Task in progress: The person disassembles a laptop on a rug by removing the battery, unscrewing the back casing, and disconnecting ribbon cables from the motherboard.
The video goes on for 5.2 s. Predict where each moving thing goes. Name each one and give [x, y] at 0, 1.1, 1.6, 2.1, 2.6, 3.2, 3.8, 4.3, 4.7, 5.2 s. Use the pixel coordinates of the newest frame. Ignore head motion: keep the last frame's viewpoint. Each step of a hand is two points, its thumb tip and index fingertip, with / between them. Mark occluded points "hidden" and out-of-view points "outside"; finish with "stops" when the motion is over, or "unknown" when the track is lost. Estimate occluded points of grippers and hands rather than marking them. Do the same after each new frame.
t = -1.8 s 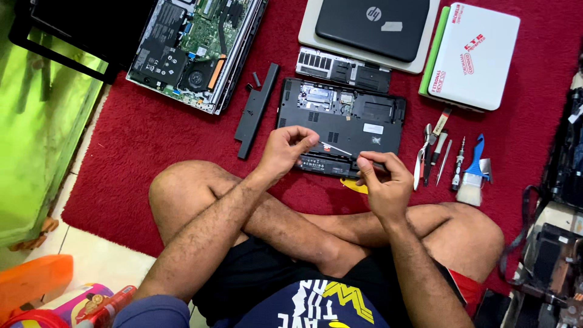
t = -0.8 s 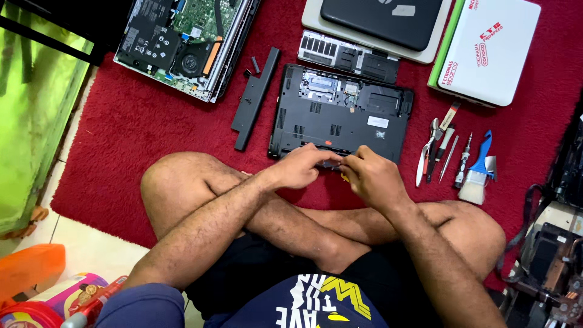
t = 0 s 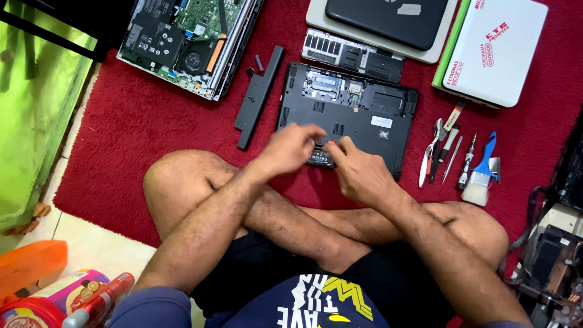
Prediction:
thin screwdriver with dark handle: [325, 147] [330, 153] [334, 151] [331, 154] [329, 155] [412, 166] [433, 181] [436, 181] [435, 184] [404, 178]
left hand: [308, 146]/[326, 139] [253, 87]/[252, 87] [281, 75]/[273, 78] [298, 85]/[293, 90] [310, 93]/[313, 98] [365, 163]/[366, 158] [388, 172]/[389, 167] [392, 172]/[391, 167] [388, 180]/[388, 176] [379, 188]/[386, 178]
right hand: [341, 165]/[328, 154] [336, 169]/[325, 144] [344, 165]/[330, 147] [335, 165]/[330, 154] [331, 165]/[332, 154] [418, 165]/[420, 158] [441, 179]/[445, 175] [443, 178]/[447, 174] [433, 183]/[437, 178] [406, 176]/[411, 180]

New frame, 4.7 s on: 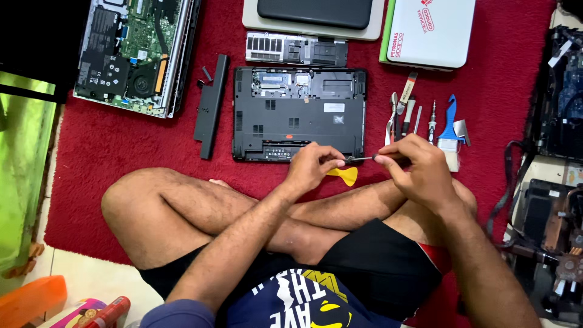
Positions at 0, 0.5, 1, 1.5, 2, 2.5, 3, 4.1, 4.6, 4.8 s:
long black laptop battery: [212, 107] [212, 107] [212, 107] [212, 107] [212, 107] [215, 104] [222, 100] [299, 130] [295, 151] [295, 150]
thin screwdriver with dark handle: [379, 158] [357, 158] [350, 160] [350, 160] [350, 155] hidden hidden [368, 133] [364, 165] [364, 165]
left hand: [343, 163]/[343, 159] [343, 173]/[350, 161] [345, 171]/[347, 158] [352, 161]/[352, 159] [344, 159]/[350, 150] [225, 134]/[191, 125] [229, 125]/[215, 124] [261, 151]/[257, 121] [272, 165]/[278, 140] [271, 163]/[275, 142]
right hand: [377, 157]/[379, 151] [357, 156]/[364, 159] [354, 155]/[350, 156] [353, 160]/[357, 158] [354, 161]/[357, 154] [352, 158]/[354, 147] [353, 160]/[347, 144] [346, 138]/[352, 125] [313, 165]/[307, 137] [313, 164]/[307, 140]

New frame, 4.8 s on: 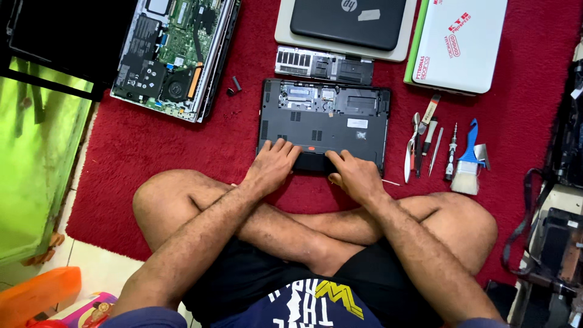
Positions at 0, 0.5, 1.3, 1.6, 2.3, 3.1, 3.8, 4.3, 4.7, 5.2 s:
thin screwdriver with dark handle: [383, 180] [386, 188] [360, 154] [359, 148] [390, 133] [364, 137] [344, 126] [331, 129] [335, 127] [330, 132]
left hand: [290, 172]/[296, 152] [302, 176]/[308, 152] [213, 111]/[220, 108] [218, 118]/[218, 119] [248, 106]/[242, 114] [334, 154]/[335, 152] [326, 142]/[330, 138] [324, 145]/[331, 139] [333, 145]/[337, 129] [341, 132]/[340, 127]
right hand: [332, 176]/[328, 153] [332, 179]/[330, 159] [358, 148]/[384, 121] [357, 139]/[374, 110] [395, 122]/[416, 118] [374, 127]/[392, 124] [338, 128]/[344, 124] [332, 130]/[333, 135] [334, 134]/[340, 127] [331, 131]/[343, 126]

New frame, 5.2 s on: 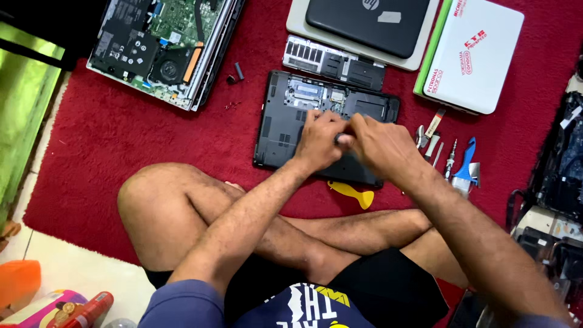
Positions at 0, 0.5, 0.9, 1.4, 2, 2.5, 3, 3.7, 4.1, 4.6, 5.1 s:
thin screwdriver with dark handle: [343, 138] [347, 136] [349, 131] [347, 139] [347, 137] [347, 136] [347, 137] [345, 136] [346, 131] [290, 74] [282, 76]
left hand: [351, 137]/[350, 132] [352, 136]/[349, 133] [345, 139]/[351, 120] [216, 108]/[219, 111] [227, 108]/[221, 106] [241, 106]/[233, 108] [260, 86]/[262, 81] [269, 95]/[269, 91] [265, 94]/[268, 93] [262, 92]/[263, 87] [266, 98]/[268, 96]
right hand: [345, 137]/[356, 133] [361, 134]/[361, 136] [350, 132]/[358, 129] [351, 142]/[348, 126] [347, 133]/[349, 124] [352, 133]/[357, 133] [349, 141]/[340, 109] [354, 138]/[339, 112] [340, 132]/[346, 131] [293, 71]/[292, 63] [284, 73]/[283, 68]

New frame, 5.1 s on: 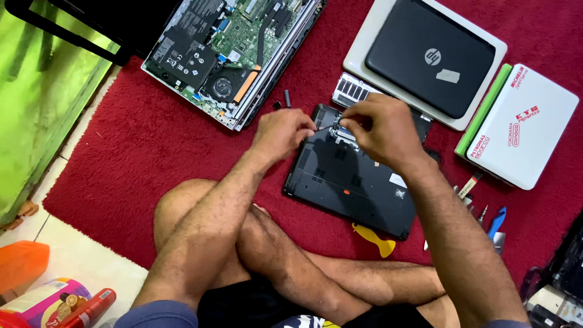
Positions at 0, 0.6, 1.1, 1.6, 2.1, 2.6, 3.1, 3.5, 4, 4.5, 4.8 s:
thin screwdriver with dark handle: [340, 123] [312, 131] [306, 131] hidden hidden hidden hidden [349, 100] [355, 96] [336, 100] [328, 101]
left hand: [313, 134]/[314, 132] [304, 139]/[312, 131] [308, 138]/[311, 132] [267, 121]/[271, 115] [269, 129]/[263, 127] [301, 101]/[301, 102] [314, 101]/[310, 100] [319, 104]/[323, 99] [324, 107]/[328, 104] [317, 112]/[328, 111] [324, 116]/[329, 98]
right hand: [342, 121]/[343, 116] [320, 133]/[311, 127] [314, 137]/[312, 128] [326, 134]/[310, 106] [319, 127]/[316, 120] [314, 127]/[319, 114] [328, 136]/[319, 130] [356, 102]/[353, 94] [357, 94]/[360, 92] [338, 99]/[339, 96] [331, 97]/[337, 91]

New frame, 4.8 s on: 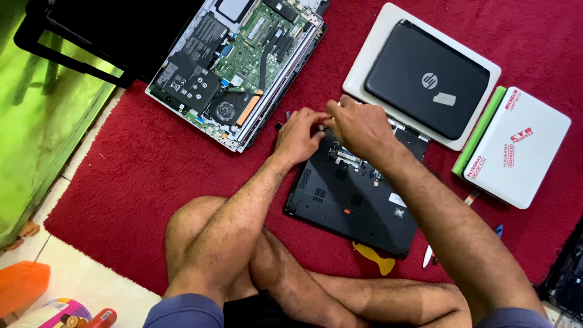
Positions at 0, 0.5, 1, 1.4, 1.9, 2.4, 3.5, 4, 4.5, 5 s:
thin screwdriver with dark handle: [326, 124] [321, 122] [325, 120] hidden hidden hidden hidden hidden [373, 122] [400, 214]
left hand: [322, 137]/[327, 119] [326, 125]/[327, 117] [327, 132]/[323, 132] [275, 131]/[273, 132] [265, 149]/[262, 147] [287, 146]/[280, 147] [323, 168]/[319, 167] [330, 171]/[318, 172] [322, 172]/[320, 172] [318, 181]/[319, 181]
right hand: [329, 121]/[335, 115] [332, 121]/[335, 114] [332, 129]/[328, 110] [327, 121]/[337, 119] [327, 124]/[307, 107] [332, 121]/[304, 93] [325, 121]/[324, 97] [327, 126]/[313, 93] [357, 123]/[365, 109] [405, 216]/[407, 211]

